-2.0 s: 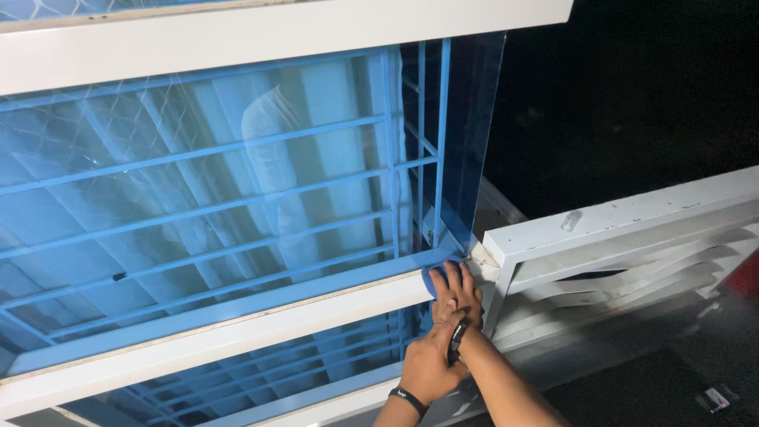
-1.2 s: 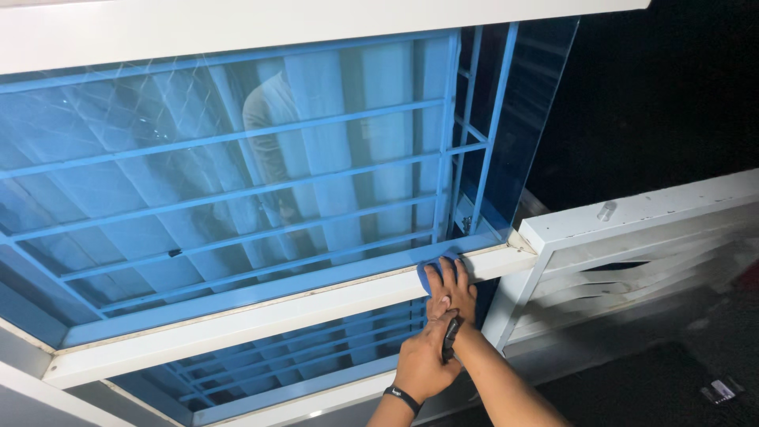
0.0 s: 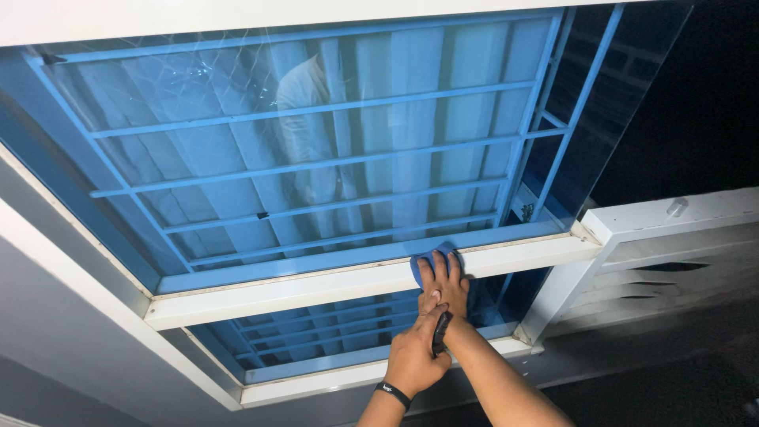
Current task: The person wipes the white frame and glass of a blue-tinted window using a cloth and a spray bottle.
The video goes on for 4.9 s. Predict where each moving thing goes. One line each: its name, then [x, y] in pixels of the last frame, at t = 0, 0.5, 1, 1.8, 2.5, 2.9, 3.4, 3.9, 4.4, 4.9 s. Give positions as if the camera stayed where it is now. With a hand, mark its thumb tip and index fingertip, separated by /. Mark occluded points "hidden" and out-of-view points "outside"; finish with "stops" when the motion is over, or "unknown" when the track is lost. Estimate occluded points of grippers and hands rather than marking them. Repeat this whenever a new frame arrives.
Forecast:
blue cloth: [434, 266] [425, 266] [442, 266] [451, 263] [394, 273] [385, 272] [399, 274] [431, 266] [425, 267] [380, 275]
black spray bottle: [439, 337] [439, 337] [469, 334] [463, 336] [392, 354] [384, 353] [414, 341] [459, 333] [431, 331] [376, 339]
left hand: [438, 355]/[444, 307] [440, 355]/[444, 306] [472, 350]/[473, 301] [465, 353]/[471, 306] [392, 372]/[398, 322] [384, 372]/[390, 321] [417, 358]/[421, 309] [459, 349]/[464, 301] [440, 340]/[431, 291] [383, 347]/[375, 297]
right hand: [428, 291]/[423, 260] [422, 296]/[414, 262] [445, 293]/[429, 263] [441, 296]/[440, 258] [384, 308]/[384, 268] [377, 306]/[375, 267] [401, 300]/[386, 268] [436, 289]/[420, 262] [417, 286]/[413, 260] [369, 294]/[367, 270]

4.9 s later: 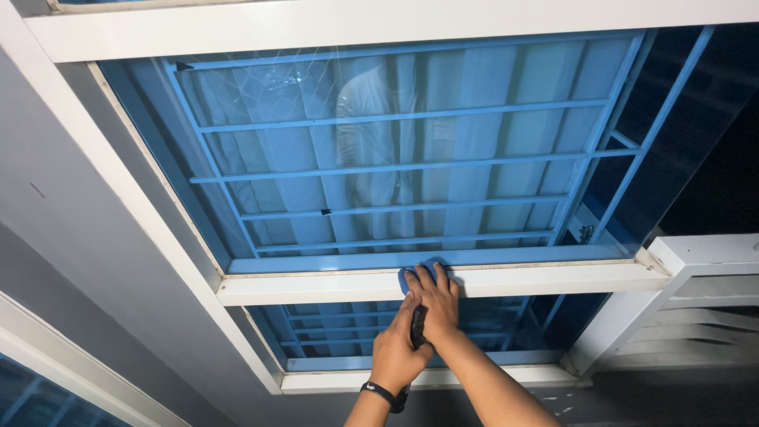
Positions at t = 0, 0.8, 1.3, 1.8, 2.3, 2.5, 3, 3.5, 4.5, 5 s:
blue cloth: [421, 278] [396, 280] [418, 271] [433, 228] [448, 223] [451, 223] [448, 224] [446, 223] [443, 224] [436, 173]
black spray bottle: [415, 337] [387, 332] [404, 307] [410, 254] [434, 222] [433, 221] [430, 214] [421, 201] [423, 224] [436, 232]
left hand: [422, 346]/[417, 297] [397, 340]/[381, 287] [419, 304]/[395, 264] [425, 243]/[397, 207] [451, 208]/[425, 173] [448, 208]/[420, 173] [445, 203]/[421, 163] [434, 191]/[414, 145] [436, 214]/[420, 176] [445, 235]/[438, 185]
right hand: [409, 294]/[408, 272] [384, 299]/[380, 275] [412, 297]/[405, 267] [423, 254]/[413, 232] [409, 255]/[422, 223] [410, 253]/[433, 214] [419, 258]/[417, 227] [427, 257]/[419, 235] [431, 262]/[424, 234] [422, 208]/[423, 172]

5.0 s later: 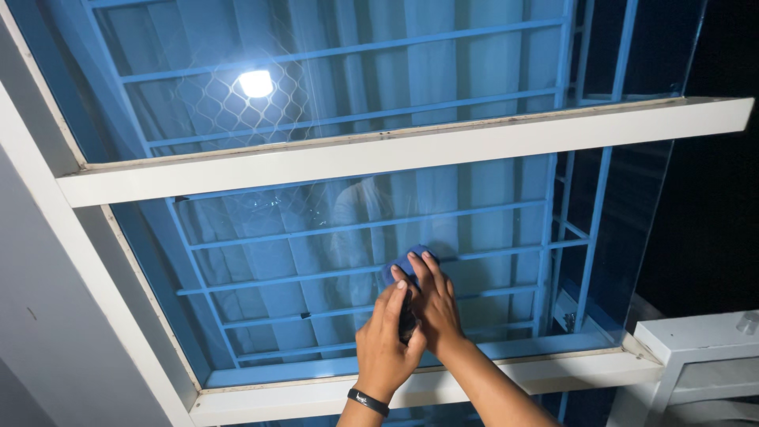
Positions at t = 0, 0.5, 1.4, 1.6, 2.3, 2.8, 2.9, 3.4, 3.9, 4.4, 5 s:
blue cloth: [408, 268] [387, 251] [334, 215] [321, 212] [341, 201] [382, 201] [383, 201] [360, 204] [317, 211] [314, 216] [345, 219]
black spray bottle: [406, 325] [386, 317] [331, 301] [322, 298] [348, 286] [384, 281] [383, 281] [352, 291] [313, 301] [319, 304] [353, 303]
left hand: [416, 327]/[402, 282] [397, 315]/[381, 268] [348, 292]/[328, 239] [338, 289]/[315, 238] [363, 273]/[338, 221] [397, 275]/[381, 221] [397, 276]/[381, 221] [368, 285]/[351, 226] [330, 292]/[307, 235] [334, 293]/[305, 240] [369, 293]/[341, 243]
right hand: [399, 301]/[395, 268] [385, 279]/[388, 257] [337, 238]/[330, 220] [325, 240]/[315, 220] [355, 230]/[337, 204] [391, 231]/[379, 203] [386, 228]/[379, 201] [357, 230]/[353, 205] [312, 237]/[310, 214] [313, 247]/[301, 223] [350, 253]/[335, 225]

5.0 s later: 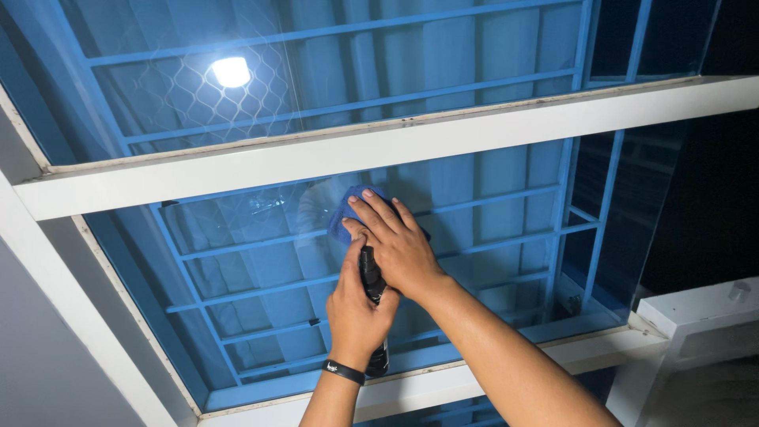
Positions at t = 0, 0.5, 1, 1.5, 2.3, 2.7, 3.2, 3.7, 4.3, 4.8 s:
blue cloth: [359, 213] [403, 210] [410, 217] [366, 224] [334, 240] [347, 242] [377, 238] [411, 238] [394, 244] [348, 251]
black spray bottle: [374, 301] [414, 290] [404, 295] [361, 306] [343, 327] [363, 325] [390, 319] [408, 313] [380, 321] [334, 337]
left hand: [389, 289]/[357, 238] [424, 286]/[406, 233] [409, 296]/[403, 235] [367, 306]/[359, 247] [356, 316]/[329, 266] [375, 316]/[347, 270] [400, 312]/[377, 263] [413, 313]/[406, 260] [386, 325]/[383, 269] [342, 333]/[333, 279]
right hand: [365, 249]/[348, 220] [402, 239]/[394, 212] [397, 241]/[400, 212] [356, 249]/[354, 220] [331, 270]/[320, 246] [360, 277]/[334, 251] [384, 272]/[363, 245] [404, 267]/[396, 236] [379, 273]/[382, 241] [336, 280]/[333, 250]

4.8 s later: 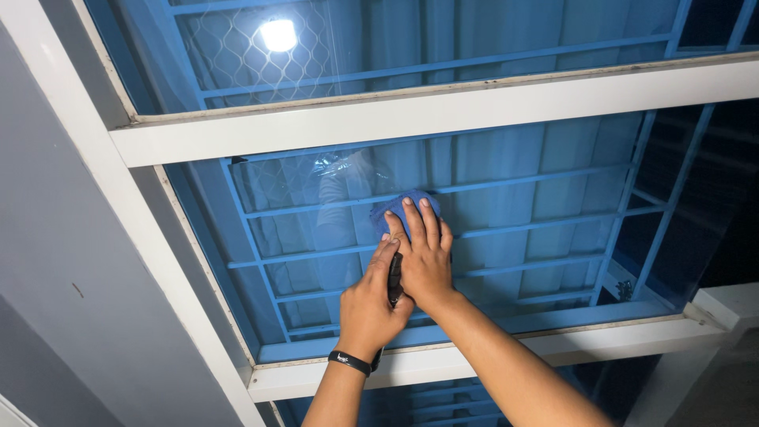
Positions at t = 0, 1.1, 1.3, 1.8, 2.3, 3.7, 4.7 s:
blue cloth: [404, 216] [414, 229] [426, 228] [452, 227] [454, 232] [372, 241] [435, 246]
black spray bottle: [391, 297] [426, 310] [437, 310] [455, 306] [440, 308] [371, 323] [442, 322]
left hand: [398, 294]/[392, 241] [435, 305]/[411, 256] [447, 303]/[424, 254] [463, 303]/[450, 249] [443, 306]/[444, 254] [380, 320]/[362, 268] [450, 317]/[431, 269]
right hand: [391, 243]/[391, 213] [418, 262]/[398, 232] [430, 261]/[410, 232] [452, 257]/[439, 228] [441, 266]/[440, 229] [362, 272]/[352, 244] [429, 277]/[420, 249]

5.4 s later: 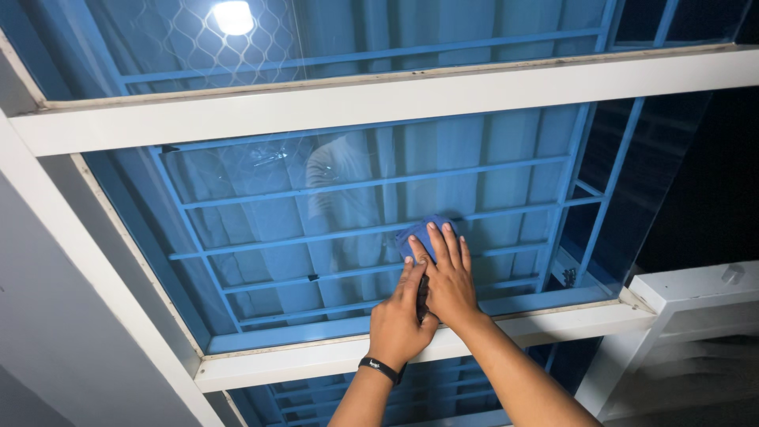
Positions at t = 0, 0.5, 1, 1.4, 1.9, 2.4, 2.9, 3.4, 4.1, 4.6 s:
blue cloth: [427, 241] [407, 246] [339, 250] [309, 257] [325, 263] [372, 256] [412, 252] [410, 258] [358, 266] [326, 274]
black spray bottle: [420, 310] [392, 320] [316, 333] [302, 349] [341, 351] [390, 338] [426, 333] [407, 341] [347, 358] [328, 366]
left hand: [424, 314]/[420, 261] [397, 324]/[393, 268] [328, 333]/[312, 276] [311, 348]/[305, 289] [353, 345]/[338, 283] [398, 335]/[389, 274] [430, 334]/[430, 272] [411, 342]/[419, 281] [356, 359]/[356, 295] [338, 365]/[327, 303]
right hand: [417, 272]/[412, 237] [397, 278]/[394, 242] [324, 280]/[322, 245] [295, 292]/[282, 260] [322, 303]/[301, 271] [369, 292]/[350, 263] [403, 290]/[390, 257] [395, 287]/[391, 253] [346, 297]/[336, 262] [319, 309]/[301, 276]

